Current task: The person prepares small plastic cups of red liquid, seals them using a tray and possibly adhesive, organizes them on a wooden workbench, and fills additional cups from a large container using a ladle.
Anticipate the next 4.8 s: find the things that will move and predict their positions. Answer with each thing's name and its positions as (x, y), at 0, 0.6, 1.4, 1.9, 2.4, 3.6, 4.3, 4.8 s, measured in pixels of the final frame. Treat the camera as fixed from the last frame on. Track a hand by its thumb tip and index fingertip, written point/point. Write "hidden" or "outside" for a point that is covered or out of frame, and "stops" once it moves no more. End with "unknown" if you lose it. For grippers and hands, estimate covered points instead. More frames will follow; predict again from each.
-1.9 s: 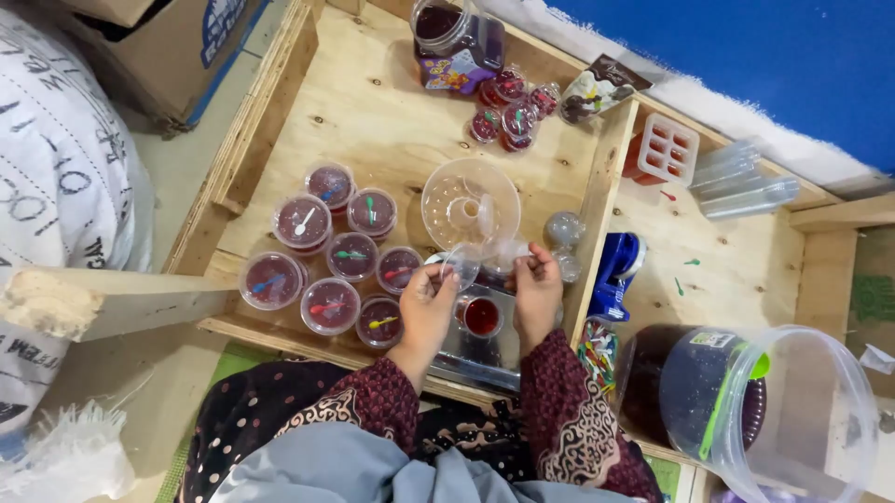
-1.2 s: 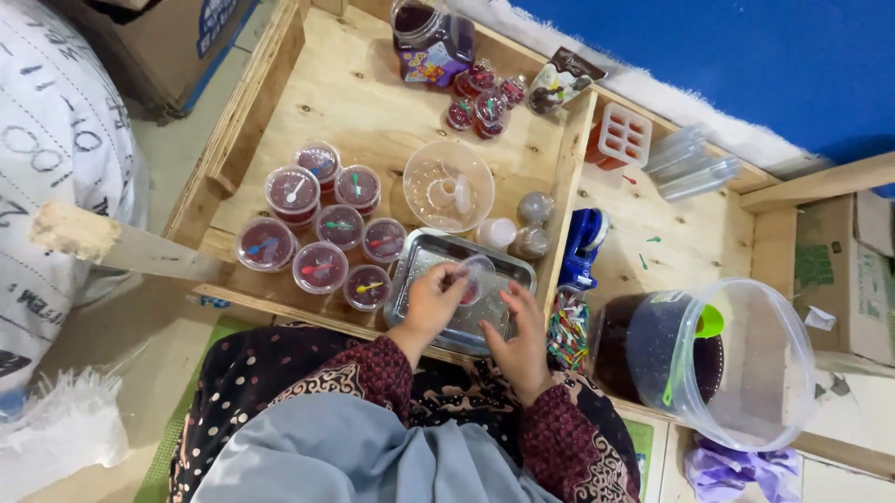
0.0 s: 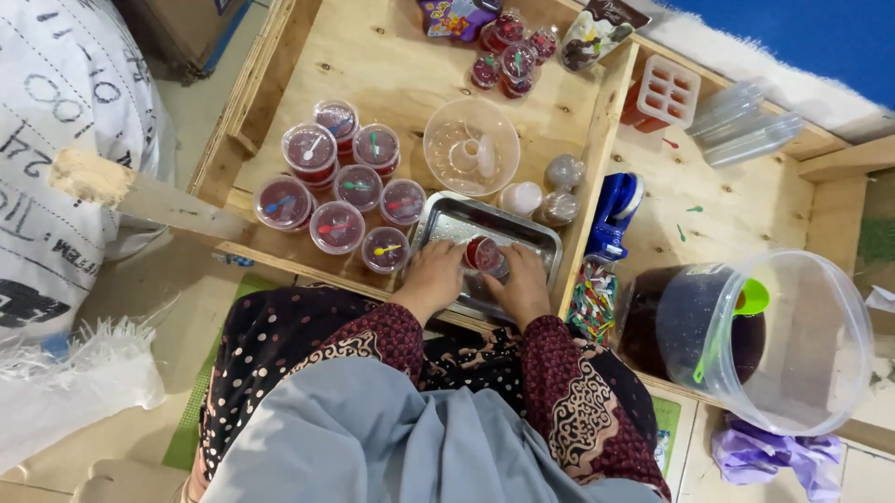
left hand: (460, 270)/(464, 248) (461, 268)/(463, 249) (462, 272)/(473, 241) (466, 275)/(471, 245) (474, 282)/(472, 246) (478, 282)/(473, 246) (476, 283)/(480, 243) (477, 285)/(483, 244)
right hand: (484, 279)/(500, 248) (475, 278)/(499, 236) (476, 284)/(494, 242) (474, 287)/(493, 248) (495, 283)/(497, 248) (500, 293)/(504, 261) (490, 284)/(490, 241) (490, 283)/(491, 245)

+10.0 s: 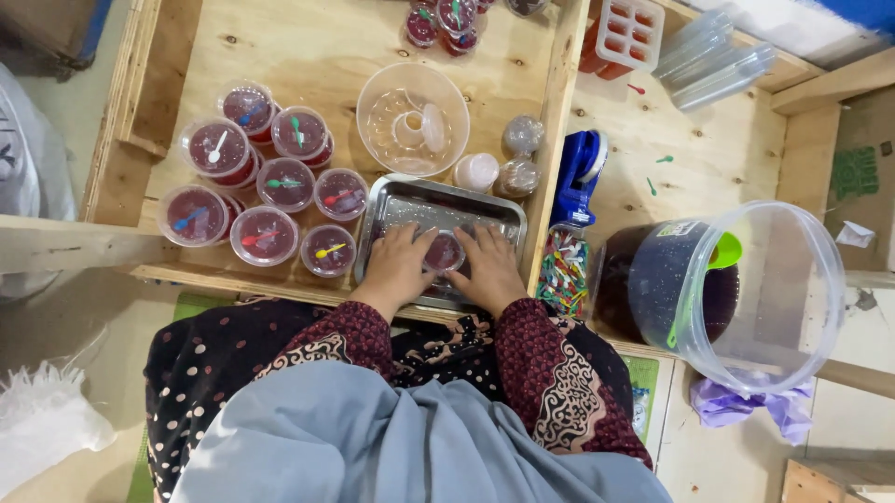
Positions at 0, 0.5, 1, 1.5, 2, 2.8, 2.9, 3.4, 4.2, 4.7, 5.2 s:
small plastic cup of red liquid: (442, 253) (440, 254) (440, 249) (436, 243) (435, 239) stops
clear round plastic lid: (442, 251) (440, 252) (440, 247) (437, 242) (436, 238) stops
left hand: (433, 276)/(434, 232) (434, 276)/(438, 231) (435, 272)/(434, 232) (439, 283)/(438, 253) (436, 284)/(437, 264) (530, 320)/(531, 294) (549, 316)/(552, 295) (546, 308)/(545, 296) (544, 309)/(555, 296) (559, 288)/(564, 277) (559, 294)/(560, 288)
right hand: (449, 275)/(458, 232) (444, 275)/(445, 228) (446, 269)/(455, 231) (448, 267)/(453, 239) (447, 278)/(447, 256) (565, 277)/(562, 261) (575, 283)/(571, 271) (561, 275)/(555, 273) (566, 282)/(570, 276) (570, 302)/(571, 294) (578, 293)/(583, 285)

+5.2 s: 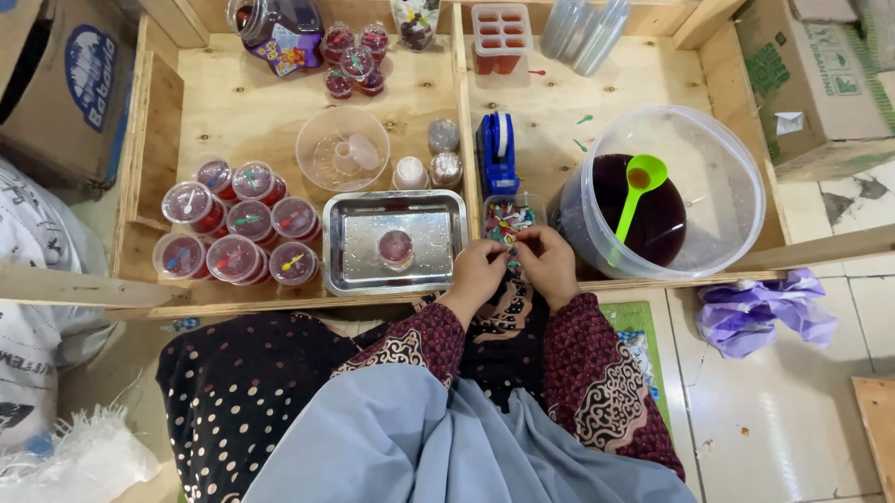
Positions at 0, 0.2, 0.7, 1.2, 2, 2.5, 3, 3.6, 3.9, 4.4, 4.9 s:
tiny red plastic spoon: hidden (511, 247) (508, 244) (446, 280) (393, 255) (393, 251) stops
left hand: (506, 256)/(506, 251) (505, 258)/(505, 253) (508, 262)/(507, 236) (432, 295)/(437, 278) (378, 253)/(377, 248) (367, 254)/(368, 241) (367, 260)/(374, 241) (473, 235)/(474, 205) (501, 231)/(502, 204) (497, 232)/(499, 206) (498, 232)/(497, 195)
right hand: (515, 247)/(516, 238) (523, 243)/(525, 234) (516, 248)/(522, 233) (441, 291)/(449, 278) (378, 258)/(373, 247) (388, 249)/(385, 242) (384, 247)/(381, 238) (487, 204)/(490, 196) (517, 195)/(522, 190) (495, 178)/(500, 174) (502, 178)/(504, 180)

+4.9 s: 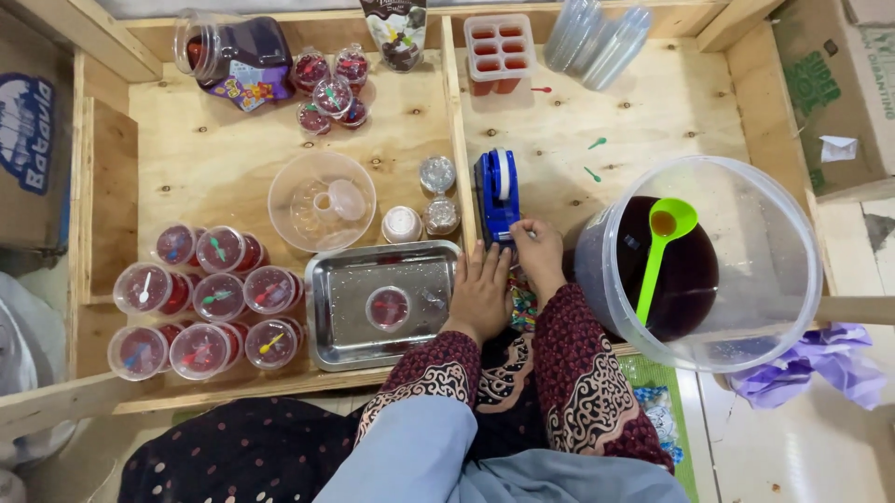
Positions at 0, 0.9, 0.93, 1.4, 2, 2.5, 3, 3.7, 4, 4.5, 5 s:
strip of clear adhesive tape: (512, 229) (515, 242) (516, 242) (514, 255) (385, 347) (380, 340) (381, 334) (385, 323) stops
left hand: (510, 293)/(507, 252) (507, 289)/(509, 259) (507, 289)/(509, 259) (491, 354)/(492, 323) (378, 359)/(371, 335) (377, 348)/(377, 336) (378, 339)/(379, 333) (372, 358)/(370, 340) (364, 357)/(367, 344) (368, 354)/(374, 330) (368, 357)/(374, 329)
right hand: (511, 229)/(513, 230) (514, 244)/(515, 250) (514, 244)/(515, 249) (522, 251)/(520, 258) (392, 350)/(394, 346) (382, 351)/(383, 347) (383, 341)/(386, 334) (401, 319)/(406, 315) (394, 317)/(400, 314) stops

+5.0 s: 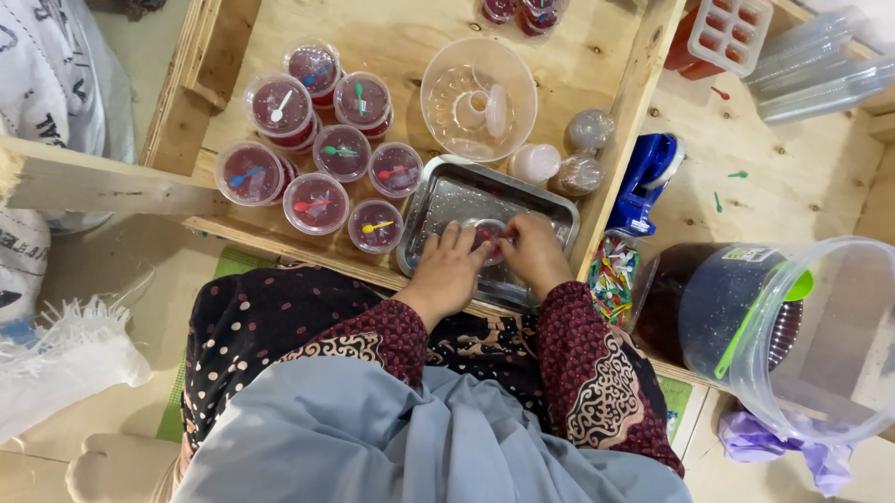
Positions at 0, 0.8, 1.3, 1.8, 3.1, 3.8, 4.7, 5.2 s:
small plastic cup of red liquid: (488, 242) (486, 240) (487, 240) (485, 238) (503, 284) (434, 187) (367, 152) (366, 156)
clear round plastic lid: (488, 240) (486, 239) (487, 238) (485, 237) (504, 275) (433, 182) (369, 149) (367, 153)
tiny red plastic spoon: (488, 239) (486, 239) (485, 237) (485, 235) (504, 275) (432, 182) (369, 149) (367, 153)
strip of clear adhesive tape: (492, 242) (488, 240) (487, 239) (484, 238) (499, 290) (415, 194) (347, 156) (347, 160)
left hand: (473, 269)/(486, 245) (468, 267)/(481, 246) (466, 254)/(474, 237) (469, 268)/(485, 249) (504, 330)/(504, 293) (427, 263)/(418, 226) (408, 233)/(361, 183) (416, 234)/(367, 183)
right hand: (504, 245)/(511, 240) (499, 239)/(509, 232) (515, 225)/(513, 225) (495, 239)/(506, 229) (517, 291)/(520, 275) (445, 190)/(447, 176) (379, 146)/(380, 137) (388, 143)/(389, 132)

